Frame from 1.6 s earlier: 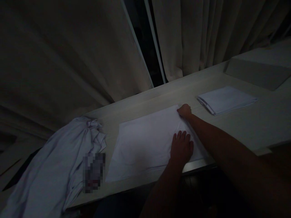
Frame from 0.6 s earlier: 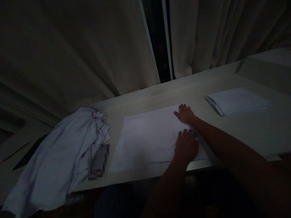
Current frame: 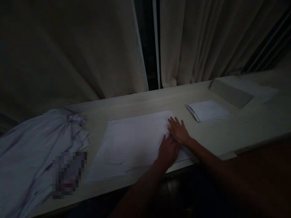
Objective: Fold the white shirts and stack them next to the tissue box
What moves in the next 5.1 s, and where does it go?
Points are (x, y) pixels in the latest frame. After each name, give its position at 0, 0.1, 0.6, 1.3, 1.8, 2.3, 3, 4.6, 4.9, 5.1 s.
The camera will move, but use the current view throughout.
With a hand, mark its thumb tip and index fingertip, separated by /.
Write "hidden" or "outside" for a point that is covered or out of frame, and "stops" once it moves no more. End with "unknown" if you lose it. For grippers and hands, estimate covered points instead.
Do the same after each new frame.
white shirt: (140, 143) (140, 143) (140, 143) (142, 150) (140, 157) (142, 162) (142, 158) (142, 173) (141, 147) (141, 136)
left hand: (179, 145)/(179, 138) (172, 145)/(173, 139) unknown
right hand: (170, 127)/(170, 119) (177, 131)/(176, 123) (183, 146)/(183, 137) (197, 153)/(196, 147) (201, 153)/(198, 148) (208, 162)/(197, 149) (204, 155)/(199, 149) (199, 159)/(197, 158) (183, 127)/(181, 129) (175, 123)/(175, 123)

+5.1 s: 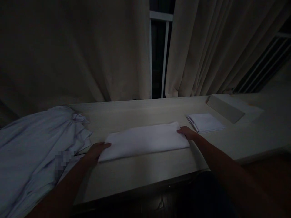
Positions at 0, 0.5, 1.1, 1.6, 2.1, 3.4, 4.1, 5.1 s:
white shirt: (145, 140) (147, 142) (149, 151) (148, 151) (149, 153) (150, 157) (149, 160) (150, 162)
left hand: (111, 142)/(109, 143) (112, 149)/(111, 147) (105, 159)/(105, 159) (110, 156)/(107, 158) (110, 154)/(107, 157) (112, 166)/(108, 166) (138, 151)/(135, 142) (145, 152)/(150, 141)
right hand: (177, 131)/(177, 131) (180, 132)/(180, 133) (187, 140)/(187, 136) (188, 140)/(187, 136) (189, 139)/(188, 139) (191, 149)/(190, 141) (164, 143)/(161, 136) (164, 149)/(157, 141)

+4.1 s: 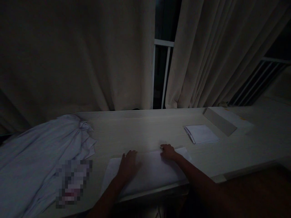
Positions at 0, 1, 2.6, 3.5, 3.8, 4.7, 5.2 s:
left hand: (139, 162)/(137, 153) (146, 163)/(151, 153) unknown
right hand: (163, 155)/(161, 147) (163, 160)/(157, 152) (167, 151)/(167, 150) (167, 150)/(170, 151) (170, 152)/(170, 151) (171, 150)/(172, 149) (171, 150)/(172, 149)

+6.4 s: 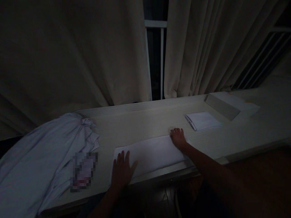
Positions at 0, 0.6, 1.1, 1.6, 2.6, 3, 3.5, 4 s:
left hand: (136, 162)/(128, 152) (136, 160)/(128, 150) (135, 159)/(126, 150) (137, 155)/(130, 146) (165, 150)/(161, 140) (151, 147)/(148, 138) stops
right hand: (170, 134)/(170, 132) (149, 163)/(151, 148) (182, 147)/(184, 138) (184, 146)/(186, 139) (170, 140)/(171, 133) (171, 140)/(171, 133) (151, 146)/(151, 138) (174, 141)/(178, 134)

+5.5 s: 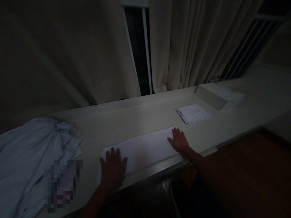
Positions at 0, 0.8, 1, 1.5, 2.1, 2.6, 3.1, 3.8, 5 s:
left hand: (127, 158)/(120, 150) (152, 147)/(149, 138) (143, 147)/(137, 139) (115, 159)/(107, 152) (116, 160)/(110, 152) (115, 159)/(106, 152) stops
right hand: (169, 138)/(173, 130) (161, 140)/(162, 131) (159, 142)/(160, 133) (160, 141)/(162, 133) (122, 173)/(126, 154) (167, 141)/(169, 131) (167, 140)/(170, 131) (167, 138)/(171, 129) (167, 138)/(170, 129)

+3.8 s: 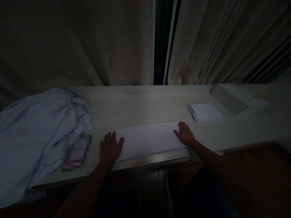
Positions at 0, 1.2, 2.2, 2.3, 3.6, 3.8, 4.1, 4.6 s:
left hand: (123, 139)/(114, 132) (123, 140)/(113, 132) (149, 140)/(138, 132) (145, 141)/(133, 134) (125, 147)/(114, 139) stops

